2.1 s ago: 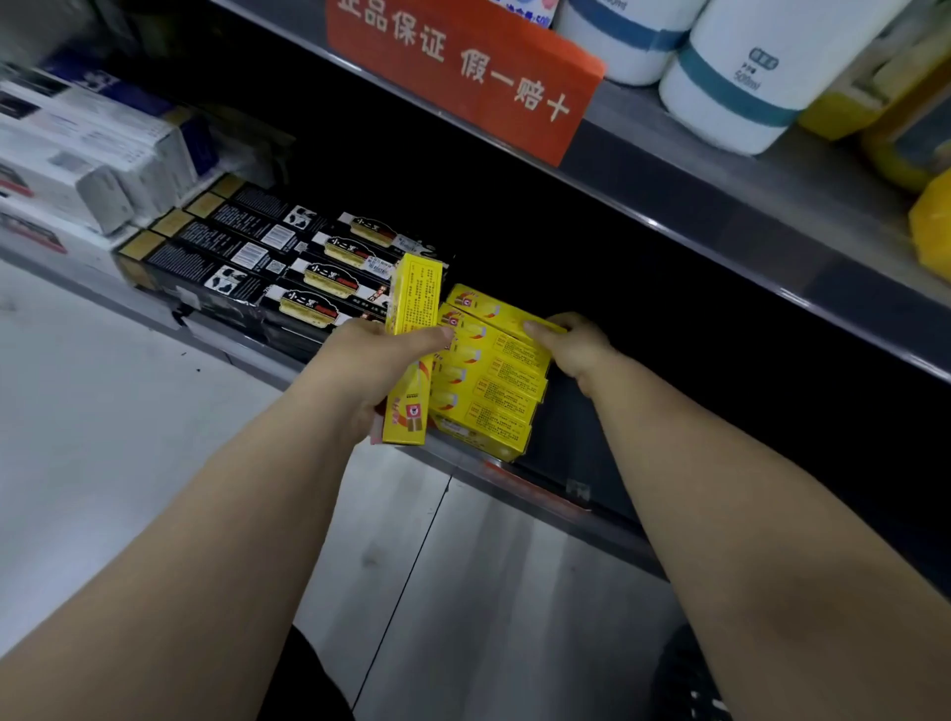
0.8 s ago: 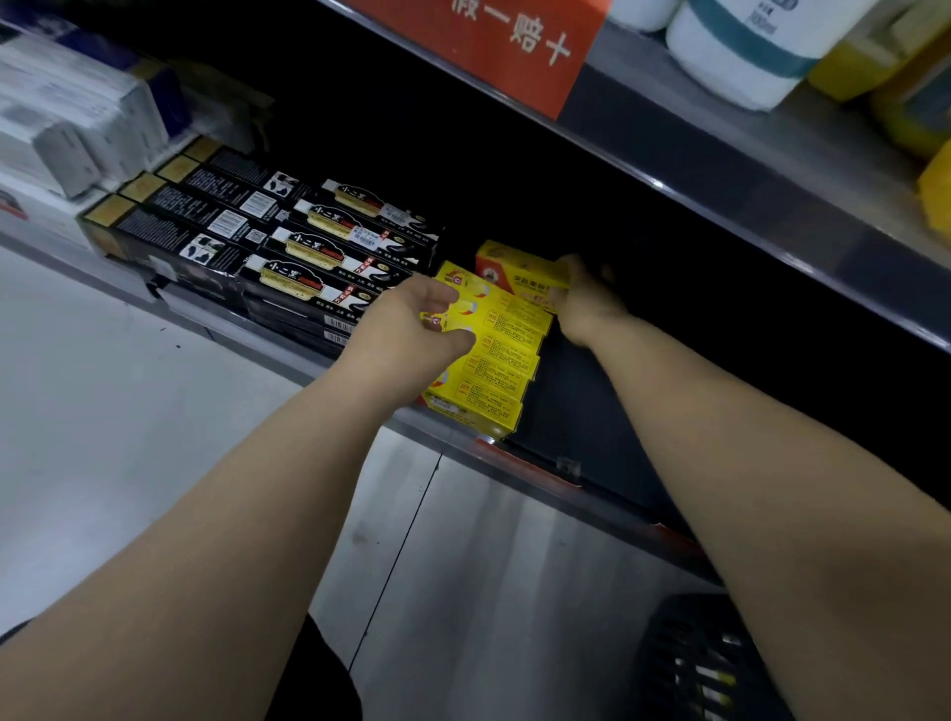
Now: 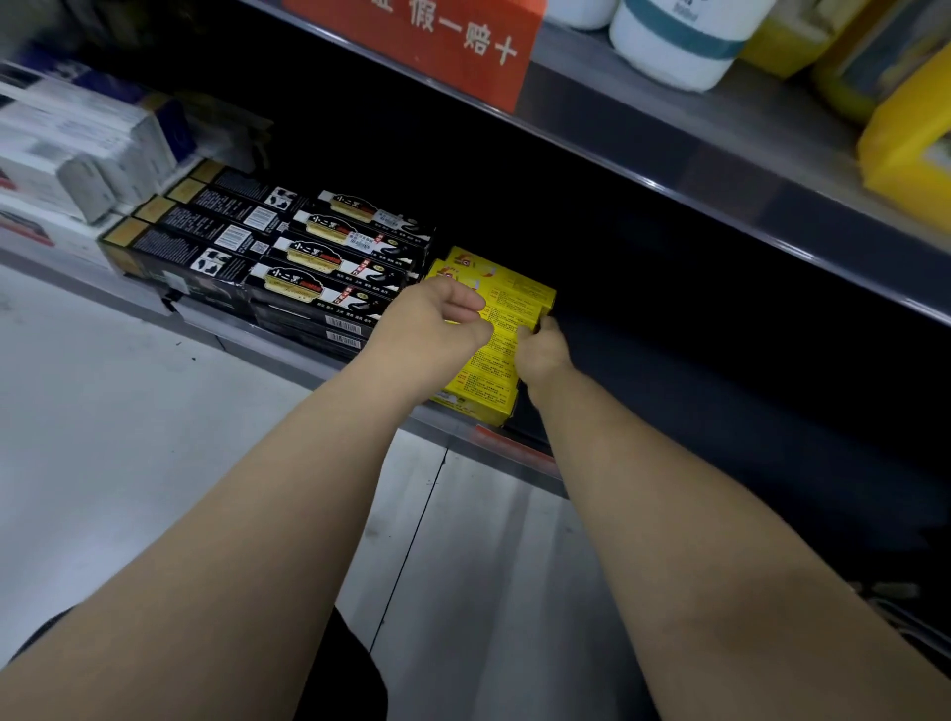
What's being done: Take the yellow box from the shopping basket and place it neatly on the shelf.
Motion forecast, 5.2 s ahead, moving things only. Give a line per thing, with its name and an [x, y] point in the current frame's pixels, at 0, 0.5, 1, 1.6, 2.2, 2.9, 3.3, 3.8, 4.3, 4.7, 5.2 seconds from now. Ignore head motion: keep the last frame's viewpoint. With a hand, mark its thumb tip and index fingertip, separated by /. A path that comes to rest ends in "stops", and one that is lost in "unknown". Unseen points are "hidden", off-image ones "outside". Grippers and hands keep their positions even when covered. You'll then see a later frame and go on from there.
left hand: [487, 318]/[489, 300] [601, 349]/[593, 325] [493, 356]/[487, 337] [490, 356]/[475, 315] [475, 368]/[451, 309] [478, 365]/[455, 310] [480, 367]/[454, 307] [468, 368]/[438, 313] [464, 367]/[434, 312] [462, 368]/[440, 320] [446, 366]/[423, 321]
right hand: [524, 326]/[525, 322] [576, 363]/[581, 325] [525, 314]/[558, 318] [533, 302]/[565, 271] [504, 296]/[511, 267] [493, 292]/[511, 269] [521, 331]/[540, 340] [523, 322]/[528, 338] [515, 341]/[521, 356] [507, 360]/[511, 365] [505, 333]/[535, 359]

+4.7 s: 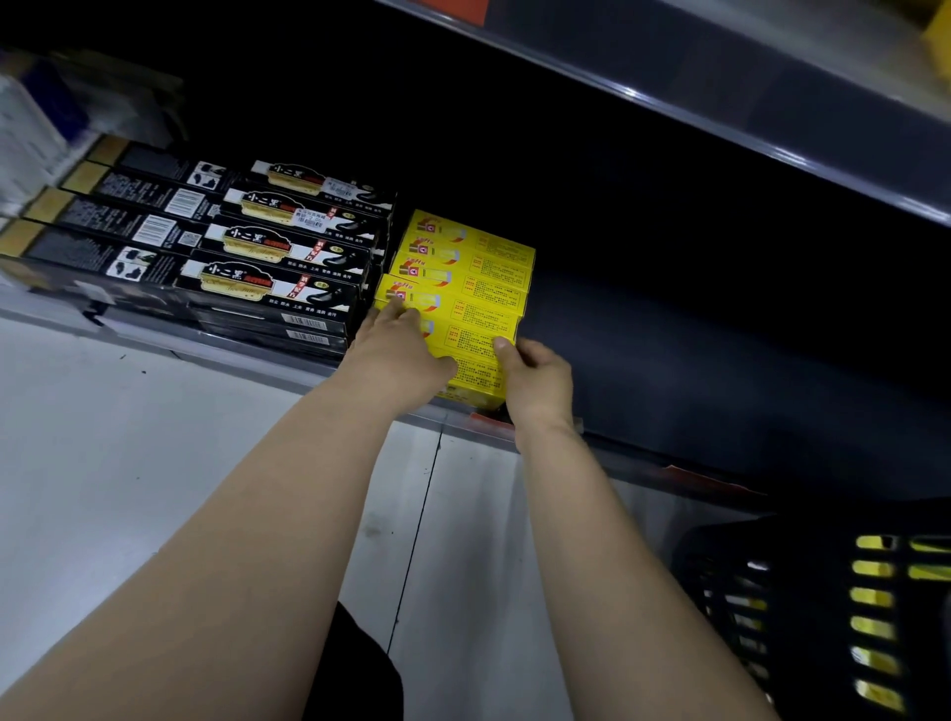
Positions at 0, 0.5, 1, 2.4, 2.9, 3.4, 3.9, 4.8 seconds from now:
left hand: [448, 354]/[415, 300] [429, 355]/[397, 305] [426, 364]/[392, 329] outside outside outside outside outside
right hand: [495, 336]/[499, 340] [490, 306]/[525, 330] [481, 320]/[519, 341] outside outside outside outside outside

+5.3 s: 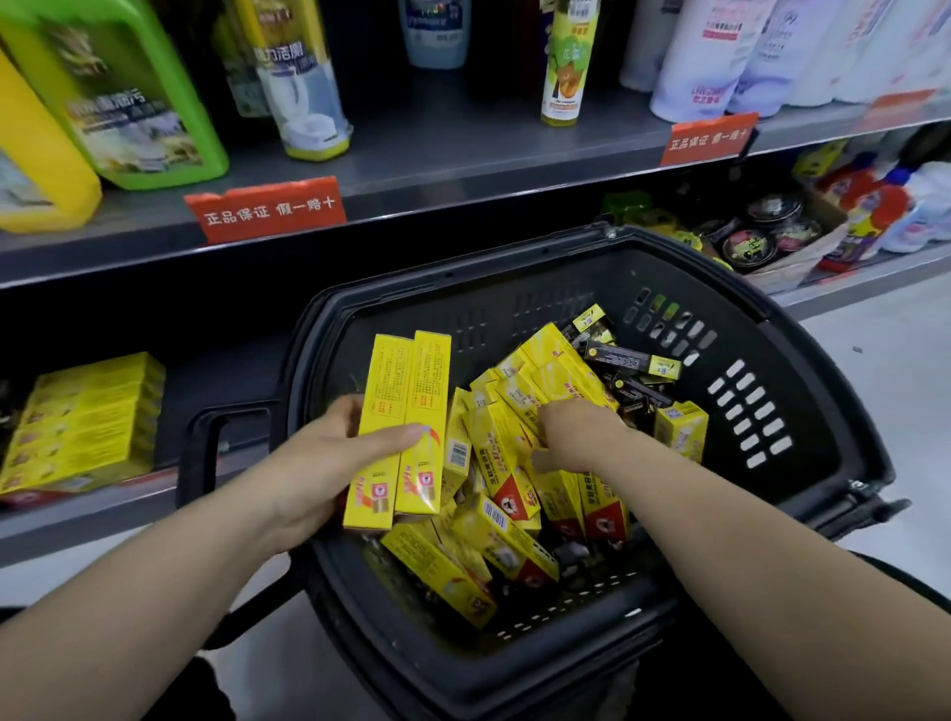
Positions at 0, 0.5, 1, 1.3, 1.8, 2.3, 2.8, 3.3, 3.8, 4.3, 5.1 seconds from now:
yellow box with red corner: [379, 431] [361, 413] [236, 410] [150, 413] outside outside outside outside outside outside outside
yellow box with red corner: [425, 421] [412, 395] [294, 381] [214, 383] outside outside outside [3, 458] [85, 389] [76, 425] hidden
yellow box with red corner: [556, 483] [479, 385] [386, 362] [311, 363] [130, 379] [127, 439] [125, 444] [105, 443] [84, 442] stops
left hand: [422, 436]/[406, 402] [373, 429]/[387, 377] [227, 406]/[248, 372] [121, 407]/[160, 376] outside outside outside outside outside outside outside
right hand: [535, 465]/[547, 436] [472, 332]/[479, 338] [197, 246]/[285, 277] [100, 273]/[173, 326] [26, 362]/[75, 379] [89, 449]/[111, 410] [77, 461]/[95, 421] outside [53, 394]/[76, 362] [52, 473]/[67, 406] outside

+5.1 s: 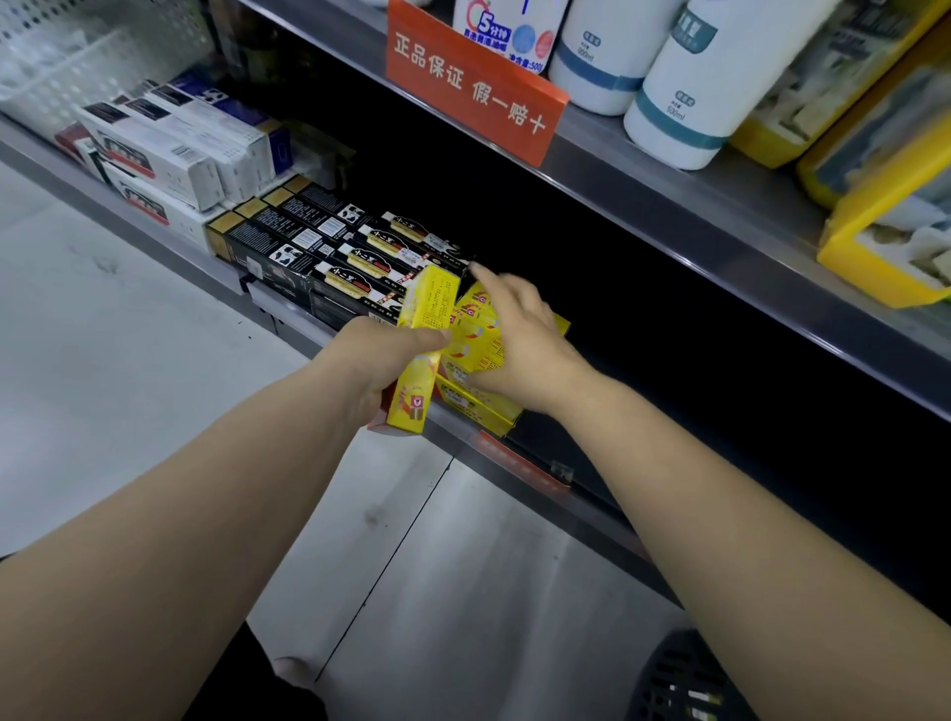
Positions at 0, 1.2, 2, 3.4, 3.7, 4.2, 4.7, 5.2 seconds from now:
yellow box with red corner: [421, 349] [494, 316] stops
left hand: [453, 331]/[419, 344] [513, 390]/[507, 363] outside outside outside outside outside outside
right hand: [463, 378]/[470, 262] [508, 352]/[531, 309] outside outside outside outside outside outside

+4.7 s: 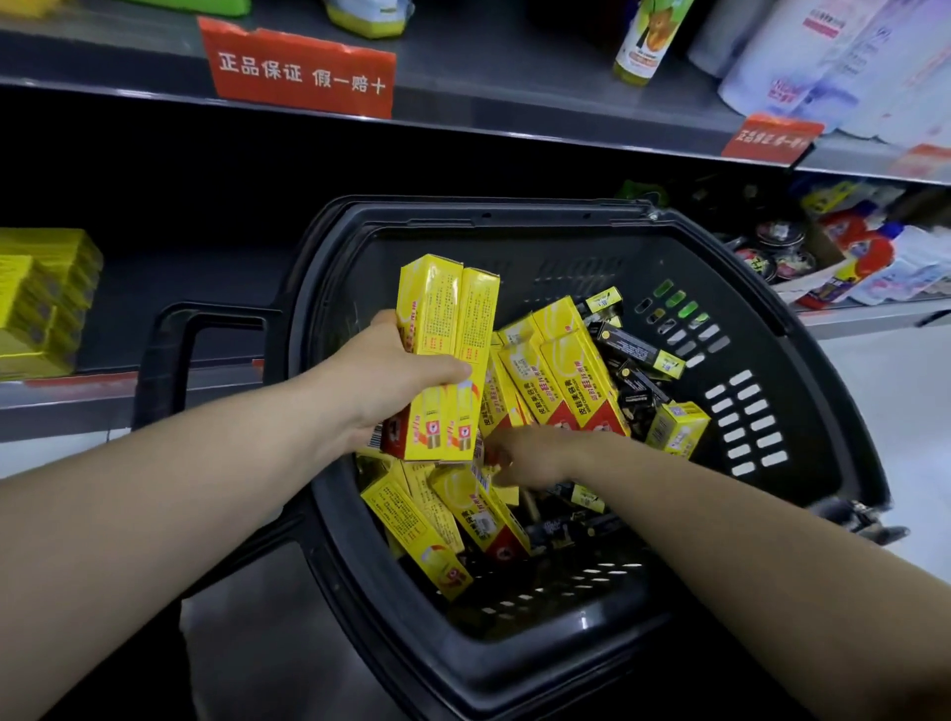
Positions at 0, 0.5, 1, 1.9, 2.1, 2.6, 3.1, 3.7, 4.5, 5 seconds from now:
yellow box with red corner: [428, 358] [424, 353] [385, 309] outside outside outside outside outside outside outside
yellow box with red corner: [470, 364] [469, 357] [440, 307] outside outside outside outside outside outside outside
yellow box with red corner: [481, 510] [526, 484] [506, 345] outside outside outside outside outside hidden hidden
left hand: [471, 374]/[441, 336] [471, 355]/[444, 331] [441, 297]/[426, 291] outside outside outside outside outside outside outside
right hand: [490, 478]/[489, 458] [471, 425]/[477, 411] [505, 234]/[472, 268] [30, 159]/outside [71, 242]/outside [69, 262]/outside outside/[36, 158] [19, 259]/[5, 227] outside outside/[8, 189]

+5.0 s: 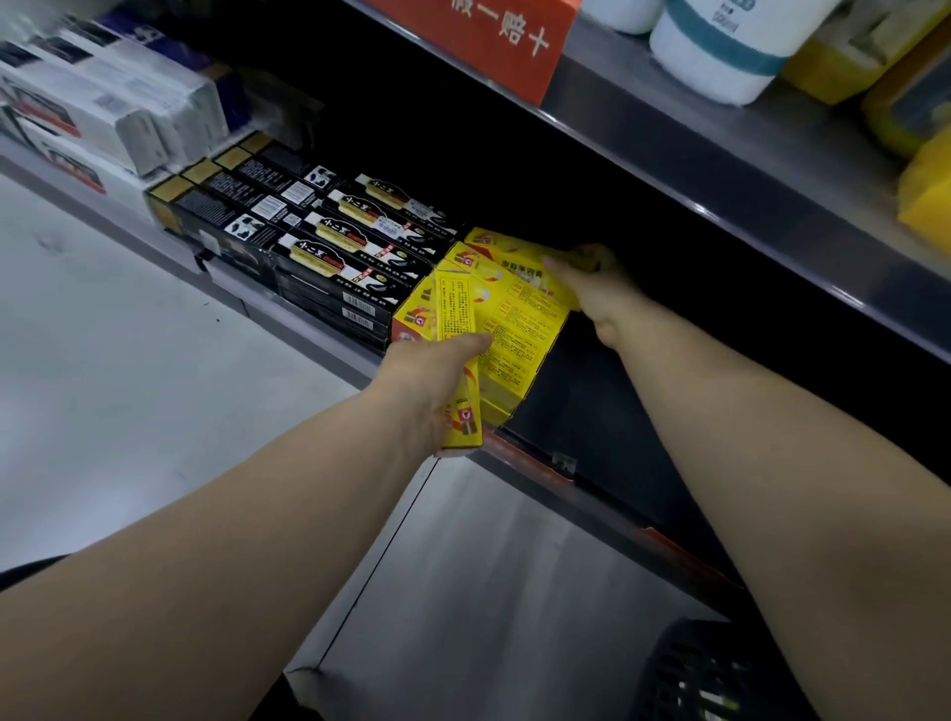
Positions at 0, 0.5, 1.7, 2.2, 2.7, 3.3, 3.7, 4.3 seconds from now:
yellow box with red corner: [458, 358] [469, 351] [522, 247] [534, 252] [534, 252] [534, 252] [534, 252] hidden
left hand: [494, 326]/[467, 342] [501, 324]/[457, 333] [521, 401]/[502, 345] [662, 400]/[668, 378] outside outside outside outside
right hand: [539, 258]/[560, 252] [511, 319]/[484, 226] [545, 266]/[548, 240] [654, 399]/[639, 354] outside outside outside outside

